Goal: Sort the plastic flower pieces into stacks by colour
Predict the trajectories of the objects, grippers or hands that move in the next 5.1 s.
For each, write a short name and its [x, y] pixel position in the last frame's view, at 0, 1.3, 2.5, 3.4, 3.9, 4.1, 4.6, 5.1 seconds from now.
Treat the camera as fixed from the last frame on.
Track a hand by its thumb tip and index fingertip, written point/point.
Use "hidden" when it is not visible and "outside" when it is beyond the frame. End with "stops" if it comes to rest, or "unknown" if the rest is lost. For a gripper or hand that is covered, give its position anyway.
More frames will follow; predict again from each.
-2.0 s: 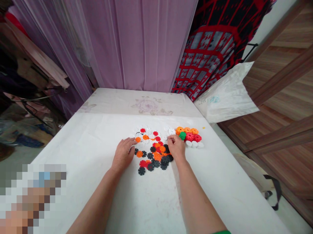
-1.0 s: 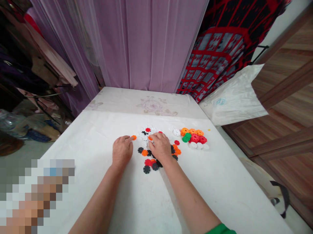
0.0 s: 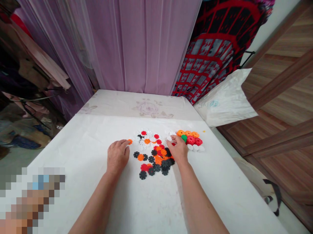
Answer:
orange plastic flower piece: [130, 141] [130, 141] hidden [131, 149] stops
white plastic flower piece: hidden hidden [150, 146] [149, 145] [168, 140] stops
right hand: [169, 141]/[170, 137] [165, 142]/[166, 140] [156, 150]/[155, 150] [151, 147]/[151, 144] [168, 142]/[170, 139] [168, 141]/[169, 139] [165, 142]/[168, 139] [165, 143]/[167, 140]

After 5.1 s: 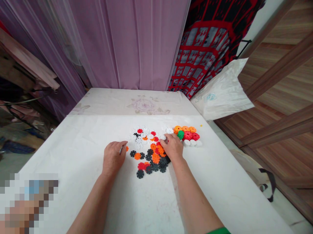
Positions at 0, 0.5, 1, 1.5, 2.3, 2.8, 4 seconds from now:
white plastic flower piece: [150, 136] [150, 136] [160, 135] [164, 136] [163, 138] [163, 138] hidden
white plastic flower piece: hidden hidden hidden hidden [141, 144] [139, 146] [163, 135]
right hand: [162, 140]/[164, 137] [150, 138]/[151, 136] [158, 137]/[159, 134] [164, 138]/[165, 134] [147, 145]/[145, 144] [137, 150]/[138, 145] [161, 138]/[162, 133]

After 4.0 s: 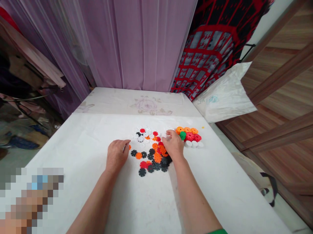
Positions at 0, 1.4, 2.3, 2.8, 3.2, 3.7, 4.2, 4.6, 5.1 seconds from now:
pile of black, orange and red flower pieces: [156, 159] [152, 161] [149, 156] [143, 155] [142, 156] [144, 156] [141, 156] [135, 159] [135, 159]
left hand: [128, 144]/[131, 142] [128, 145]/[131, 142] [150, 165]/[151, 149] [144, 159]/[141, 144] [139, 159]/[138, 147] [153, 163]/[152, 146] [147, 164]/[150, 151] [139, 140]/[138, 129] [151, 135]/[152, 128]
right hand: [163, 138]/[165, 133] [164, 148]/[160, 144] [162, 152]/[158, 145] [148, 145]/[145, 140] [149, 149]/[143, 144] [162, 142]/[160, 134] [166, 141]/[162, 136] [168, 146]/[163, 141] [175, 141]/[170, 139]

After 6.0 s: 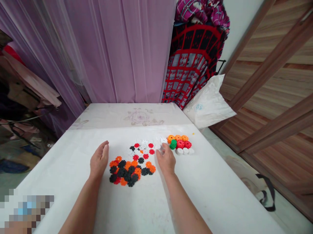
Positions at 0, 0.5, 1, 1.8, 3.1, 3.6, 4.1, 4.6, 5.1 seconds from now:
white plastic flower piece: hidden hidden hidden [147, 150] [147, 152] [146, 151] [163, 149] [160, 147] [160, 149]
left hand: [106, 146]/[108, 143] [114, 141]/[116, 139] [116, 143]/[117, 140] [118, 145]/[118, 140] [119, 145]/[120, 141] stops
right hand: [158, 151]/[162, 144] [158, 150]/[160, 145] [158, 151]/[161, 144] [162, 154]/[157, 144] [148, 154]/[146, 151] [146, 154]/[145, 150] [163, 150]/[165, 146] [159, 150]/[162, 144] [160, 152]/[161, 145]

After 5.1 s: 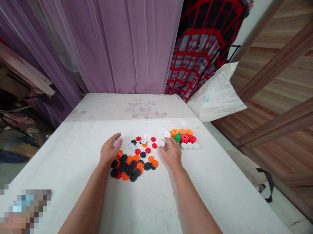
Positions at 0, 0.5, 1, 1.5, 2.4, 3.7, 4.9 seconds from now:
white plastic flower piece: hidden hidden hidden [144, 140] [144, 140] [163, 141] [162, 142]
left hand: [120, 140]/[120, 134] [120, 140]/[121, 135] [120, 139]/[121, 134] [123, 142]/[125, 139] stops
right hand: [162, 146]/[164, 139] [161, 145]/[162, 141] [162, 145]/[162, 141] [163, 144]/[163, 139] [143, 143]/[143, 139] [163, 144]/[166, 136] [167, 146]/[166, 140]

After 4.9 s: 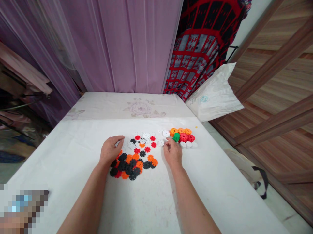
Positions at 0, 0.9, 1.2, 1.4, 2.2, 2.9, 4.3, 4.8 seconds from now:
white plastic flower piece: [147, 136] [148, 138] [158, 136] [168, 139] [161, 140] hidden hidden hidden
white plastic flower piece: hidden hidden hidden hidden [145, 136] [142, 140] [161, 139] [160, 143]
right hand: [167, 145]/[165, 139] [147, 143]/[146, 138] [158, 140]/[160, 132] [168, 142]/[171, 135] [164, 144]/[164, 135] [141, 143]/[141, 137] [164, 143]/[164, 135] [139, 141]/[137, 137]

